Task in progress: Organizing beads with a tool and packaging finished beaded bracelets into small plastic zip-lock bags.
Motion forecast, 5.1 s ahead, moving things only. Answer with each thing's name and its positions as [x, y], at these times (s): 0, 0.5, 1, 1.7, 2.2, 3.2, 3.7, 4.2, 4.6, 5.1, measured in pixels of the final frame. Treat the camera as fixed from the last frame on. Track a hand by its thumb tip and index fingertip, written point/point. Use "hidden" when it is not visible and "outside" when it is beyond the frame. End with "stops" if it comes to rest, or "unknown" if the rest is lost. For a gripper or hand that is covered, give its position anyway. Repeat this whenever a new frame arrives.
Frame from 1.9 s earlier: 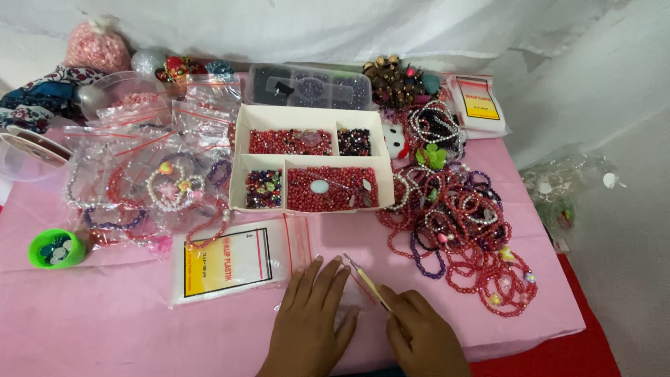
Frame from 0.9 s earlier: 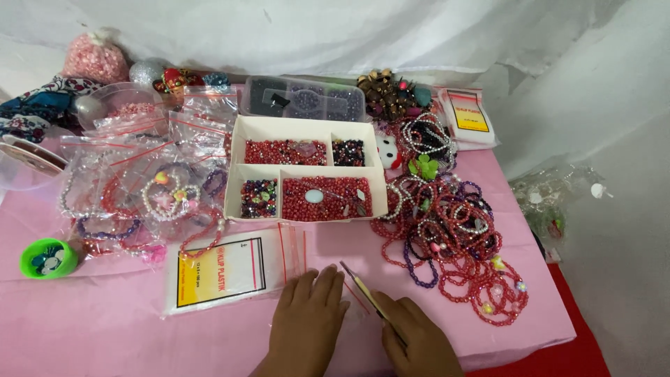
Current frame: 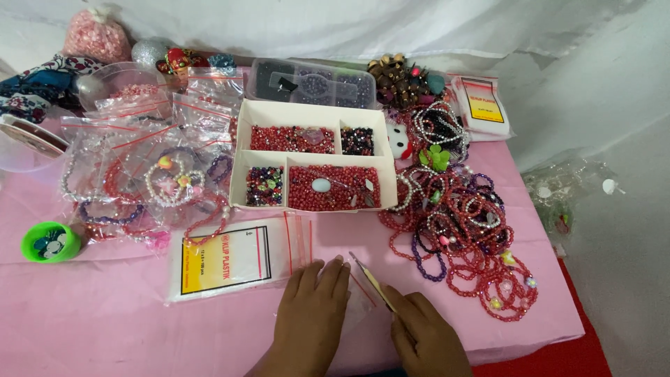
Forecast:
cream-colored utility knife: [384, 295] [379, 297] [378, 298] [381, 297] [382, 298] [388, 305] [391, 309] [398, 316] [403, 321] [412, 330]
right hand: [394, 321]/[382, 283] [390, 321]/[379, 285] [391, 320]/[379, 287] [392, 322]/[380, 289] [394, 325]/[382, 290] [400, 333]/[388, 298] [405, 336]/[393, 301] [411, 343]/[397, 307] [417, 349]/[401, 310] [427, 357]/[410, 319]

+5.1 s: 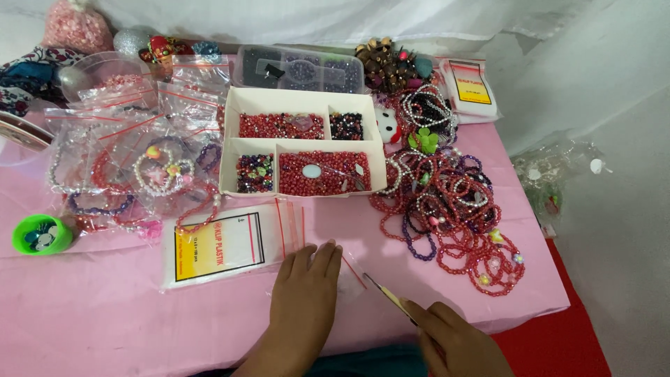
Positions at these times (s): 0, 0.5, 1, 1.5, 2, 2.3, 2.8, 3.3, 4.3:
cream-colored utility knife: [403, 308] [411, 317] [417, 271] [397, 254] [405, 257] stops
small clear zip-lock bag with red stripe: [343, 284] [344, 284] [344, 285] [343, 288] [342, 298] [336, 309] [327, 305] [324, 315] [314, 295]
left hand: [323, 279]/[336, 247] [326, 279]/[337, 246] [349, 273]/[341, 248] [345, 279]/[330, 252] [355, 301]/[342, 268] [338, 300]/[334, 294] [330, 293]/[318, 298] [333, 309]/[326, 303] [307, 276]/[313, 278]
right hand: [419, 334]/[402, 298] [430, 342]/[412, 306] [429, 293]/[417, 256] [401, 269]/[399, 248] [360, 289]/[360, 293] [355, 294]/[361, 305] [367, 290]/[367, 304] [366, 286]/[368, 299] [400, 298]/[395, 302]

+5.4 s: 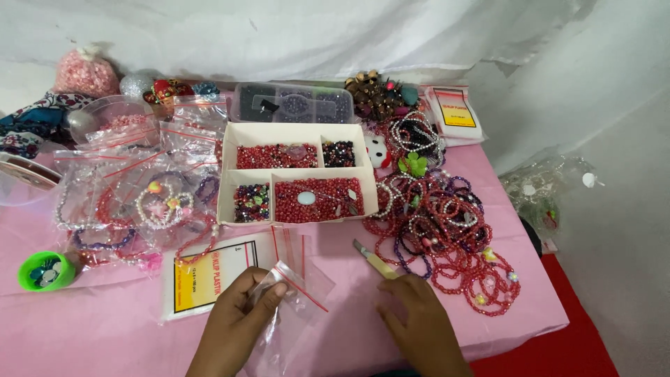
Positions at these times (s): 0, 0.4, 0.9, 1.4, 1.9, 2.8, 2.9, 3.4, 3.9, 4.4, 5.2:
cream-colored utility knife: [392, 275] [396, 280] [399, 280] [403, 274] [411, 266] [380, 316] [380, 315] [375, 316] [376, 318] [376, 317] [382, 319]
small clear zip-lock bag with red stripe: [290, 310] [323, 301] [337, 305] [321, 302] [323, 302] [324, 303] stops
left hand: [282, 287]/[277, 302] [329, 299]/[324, 292] [337, 301]/[329, 271] [352, 347]/[346, 306] [350, 345]/[347, 302] [347, 334]/[346, 302] [349, 335]/[346, 294] [348, 334]/[341, 290] [349, 341]/[338, 292] [346, 338]/[338, 292] [346, 335]/[338, 291]
right hand: [380, 306]/[381, 286] [414, 295]/[407, 288] [405, 295]/[407, 272] [405, 294]/[402, 277] [383, 335]/[418, 271] [397, 345]/[385, 307] [395, 345]/[385, 306] [393, 344]/[378, 305] [393, 348]/[379, 308] [396, 345]/[378, 309] [405, 354]/[388, 316]

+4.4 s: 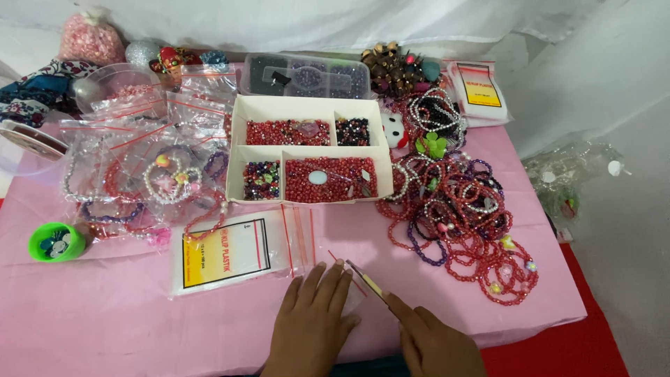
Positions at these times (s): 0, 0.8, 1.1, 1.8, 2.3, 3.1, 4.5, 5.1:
cream-colored utility knife: [386, 301] [392, 303] [395, 306] [397, 309] [405, 318] [414, 322] [406, 264] [406, 264]
small clear zip-lock bag with red stripe: [335, 286] [335, 287] [336, 288] [336, 287] [337, 287] [338, 287] [346, 336] [303, 298]
left hand: [354, 319]/[347, 273] [354, 317]/[348, 273] [353, 318]/[348, 273] [352, 316]/[348, 272] [352, 312]/[349, 272] [353, 314]/[349, 273] [340, 321]/[355, 324] [291, 289]/[302, 276]
right hand: [405, 329]/[388, 293] [413, 338]/[397, 299] [416, 342]/[399, 301] [419, 345]/[404, 306] [427, 357]/[411, 316] [440, 364]/[421, 321] [355, 305]/[356, 312] [400, 273]/[389, 275]

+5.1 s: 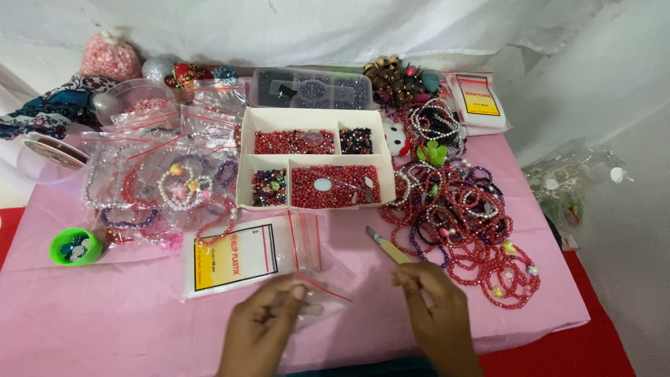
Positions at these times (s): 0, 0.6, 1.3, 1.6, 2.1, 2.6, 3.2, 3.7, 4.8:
small clear zip-lock bag with red stripe: [312, 302] [316, 302] [330, 300] [328, 242] [319, 220] [324, 218] [317, 241] [300, 230] [319, 233]
left hand: [301, 292]/[311, 281] [331, 311]/[326, 292] [334, 307]/[343, 301] [329, 249]/[332, 222] [321, 216]/[309, 226] [322, 219]/[323, 220] [324, 226]/[320, 232] [306, 218]/[302, 215] [335, 252]/[325, 246]
right hand: [406, 277]/[395, 279] [365, 312]/[363, 277] [352, 307]/[346, 297] [354, 250]/[359, 263] [345, 218]/[346, 231] [354, 218]/[350, 228] [346, 236]/[354, 251] [342, 236]/[356, 244] [346, 244]/[352, 244]

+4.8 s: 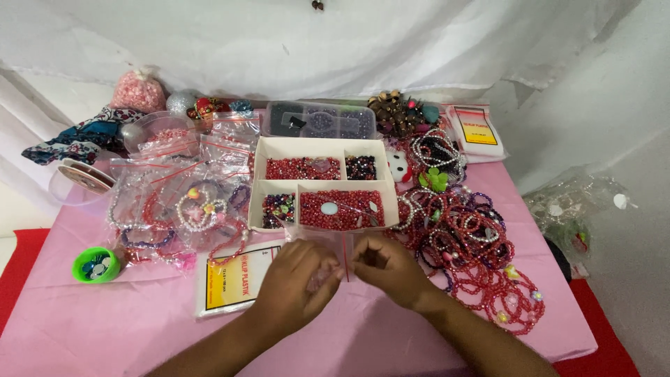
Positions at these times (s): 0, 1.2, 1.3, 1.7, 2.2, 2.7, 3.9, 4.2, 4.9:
small clear zip-lock bag with red stripe: [325, 254] [329, 243] [328, 245] [341, 235] [338, 268] [347, 261] [354, 234] [341, 264] [330, 223]
left hand: [340, 272]/[330, 266] [340, 265]/[327, 281] [337, 266]/[322, 281] [338, 261]/[339, 256] [345, 273]/[325, 279] [334, 272]/[327, 274] [333, 271]/[338, 269] [320, 242]/[327, 202] [308, 228]/[311, 227]
right hand: [350, 266]/[356, 266] [339, 280]/[343, 286] [347, 270]/[347, 279] [342, 277]/[342, 280] [336, 287]/[347, 280] [357, 262]/[373, 275] [371, 238]/[359, 221] [365, 241]/[347, 223] [345, 259]/[346, 199]

